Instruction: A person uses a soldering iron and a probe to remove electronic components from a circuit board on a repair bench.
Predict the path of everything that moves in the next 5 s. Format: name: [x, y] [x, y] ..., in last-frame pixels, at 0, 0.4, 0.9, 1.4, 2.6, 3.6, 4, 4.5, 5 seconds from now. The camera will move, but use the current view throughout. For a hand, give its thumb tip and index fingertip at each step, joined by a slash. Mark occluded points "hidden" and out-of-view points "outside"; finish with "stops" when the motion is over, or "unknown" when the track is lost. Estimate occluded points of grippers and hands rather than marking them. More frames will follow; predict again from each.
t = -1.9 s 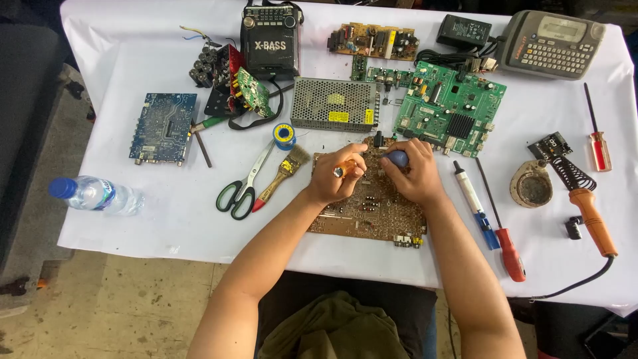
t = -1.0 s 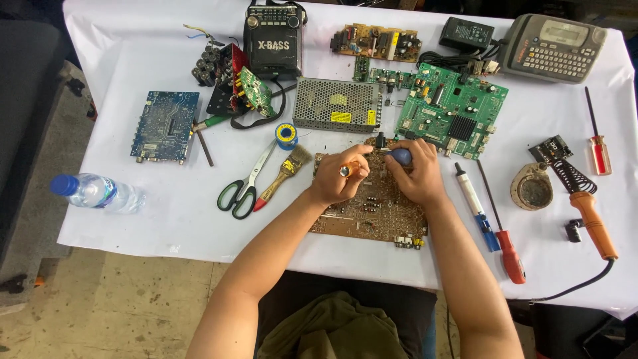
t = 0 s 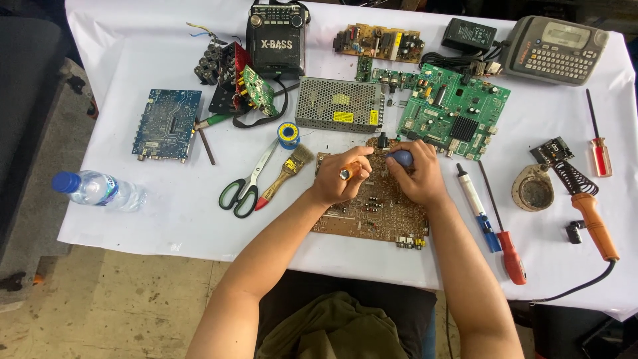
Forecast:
blue-handled probe tool: [400, 158] [400, 161] [398, 160] [401, 166] [404, 157] [413, 153] stops
right hand: [388, 161]/[394, 153] [388, 165]/[392, 159] [385, 164]/[391, 155] [388, 170]/[392, 164] [391, 158]/[397, 153] [401, 151]/[404, 150] stops

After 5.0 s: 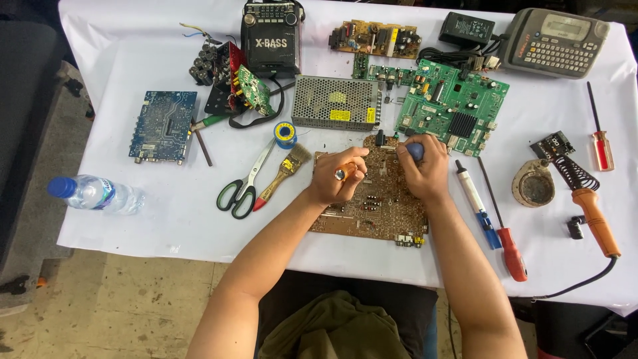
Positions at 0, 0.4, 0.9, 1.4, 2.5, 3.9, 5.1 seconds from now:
left hand: [362, 173]/[368, 155] [361, 172]/[367, 152] [360, 171]/[367, 152] [361, 173]/[368, 154] [362, 173]/[369, 153] [353, 163]/[356, 142] [352, 157]/[356, 141]

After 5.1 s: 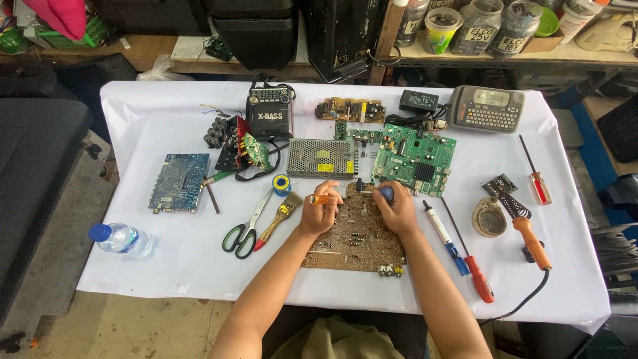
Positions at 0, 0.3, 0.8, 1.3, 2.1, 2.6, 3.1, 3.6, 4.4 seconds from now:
left hand: [334, 197]/[337, 185] [335, 198]/[337, 185] [335, 197]/[338, 185] [334, 196]/[336, 183] [335, 192]/[341, 181] [334, 191]/[340, 181] [343, 196]/[348, 185] [343, 200]/[349, 188] [337, 206]/[342, 195]

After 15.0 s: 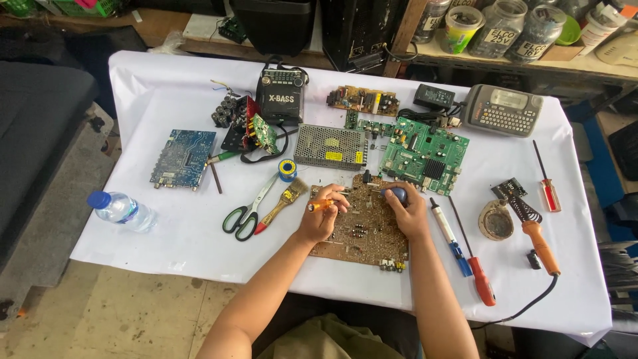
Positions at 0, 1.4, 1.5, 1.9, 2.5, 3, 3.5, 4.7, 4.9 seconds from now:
blue-handled probe tool: [397, 194] [396, 184] [396, 183] [392, 185] [391, 185] [387, 187] [388, 188] [379, 194] [373, 198]
right hand: [386, 190]/[385, 188] [383, 182]/[385, 181] [384, 180]/[386, 180] [379, 183]/[382, 181] [379, 182]/[383, 181] [376, 184]/[382, 182] [376, 185]/[383, 184] [367, 192]/[372, 190] [361, 197]/[366, 193]

